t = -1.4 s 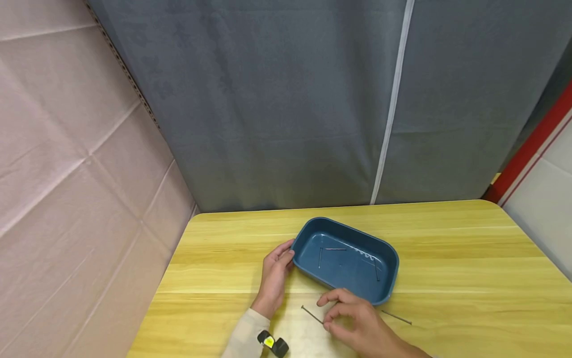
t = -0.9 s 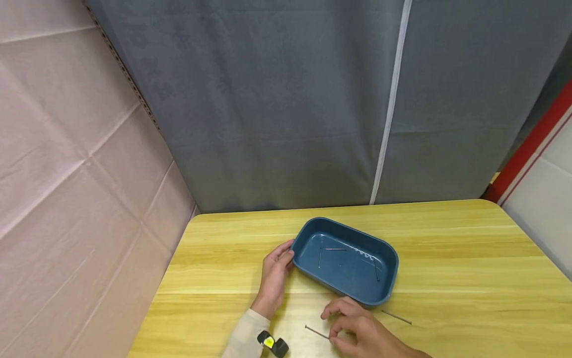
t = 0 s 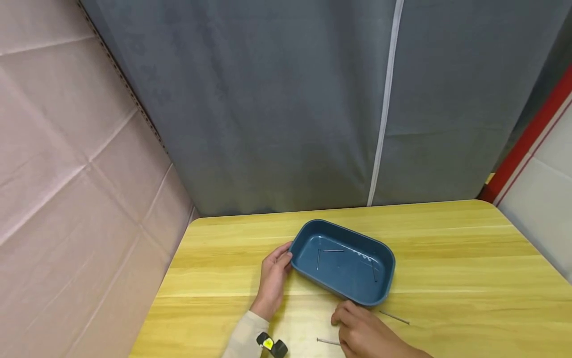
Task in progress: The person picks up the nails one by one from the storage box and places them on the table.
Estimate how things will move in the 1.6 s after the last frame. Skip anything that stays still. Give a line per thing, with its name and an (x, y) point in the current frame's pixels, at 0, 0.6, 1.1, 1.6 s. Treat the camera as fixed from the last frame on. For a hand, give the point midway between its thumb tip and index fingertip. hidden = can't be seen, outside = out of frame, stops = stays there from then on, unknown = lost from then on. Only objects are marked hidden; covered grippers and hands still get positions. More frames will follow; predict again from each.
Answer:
right hand: (348, 346) (337, 331) (351, 304) (372, 274)

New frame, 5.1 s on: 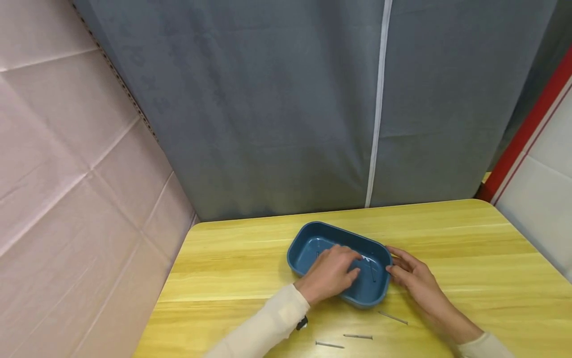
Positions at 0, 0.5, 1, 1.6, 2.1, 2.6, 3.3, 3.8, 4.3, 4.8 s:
steel nail: (372, 271) (372, 271) (372, 271) (373, 277) (370, 273) (369, 264) (364, 265) (359, 272) (349, 278) (349, 297)
left hand: (363, 267) (371, 272) (370, 274) (374, 277) (370, 274) (369, 269) (367, 269) (361, 276) (351, 283) (351, 299)

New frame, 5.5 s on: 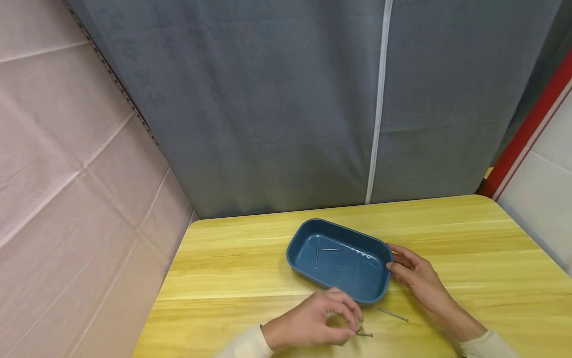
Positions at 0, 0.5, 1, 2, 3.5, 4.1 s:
steel nail: (357, 331) (360, 348) (359, 349) (356, 347) (353, 345) (353, 345)
left hand: (356, 338) (359, 353) (362, 355) (367, 357) (333, 263) (324, 259)

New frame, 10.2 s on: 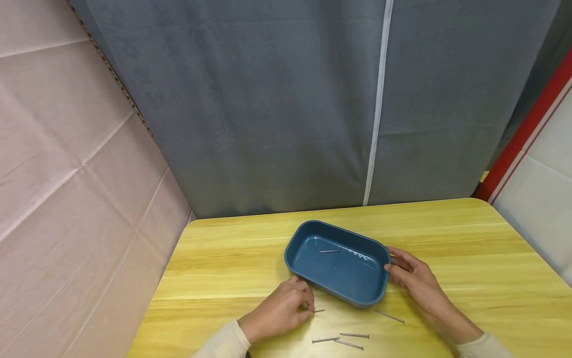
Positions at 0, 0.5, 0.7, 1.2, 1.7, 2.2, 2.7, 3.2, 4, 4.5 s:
left hand: (313, 318) (310, 312) (313, 312) (324, 317) (329, 299) (326, 275) (330, 269) (328, 264) (327, 253) (329, 255)

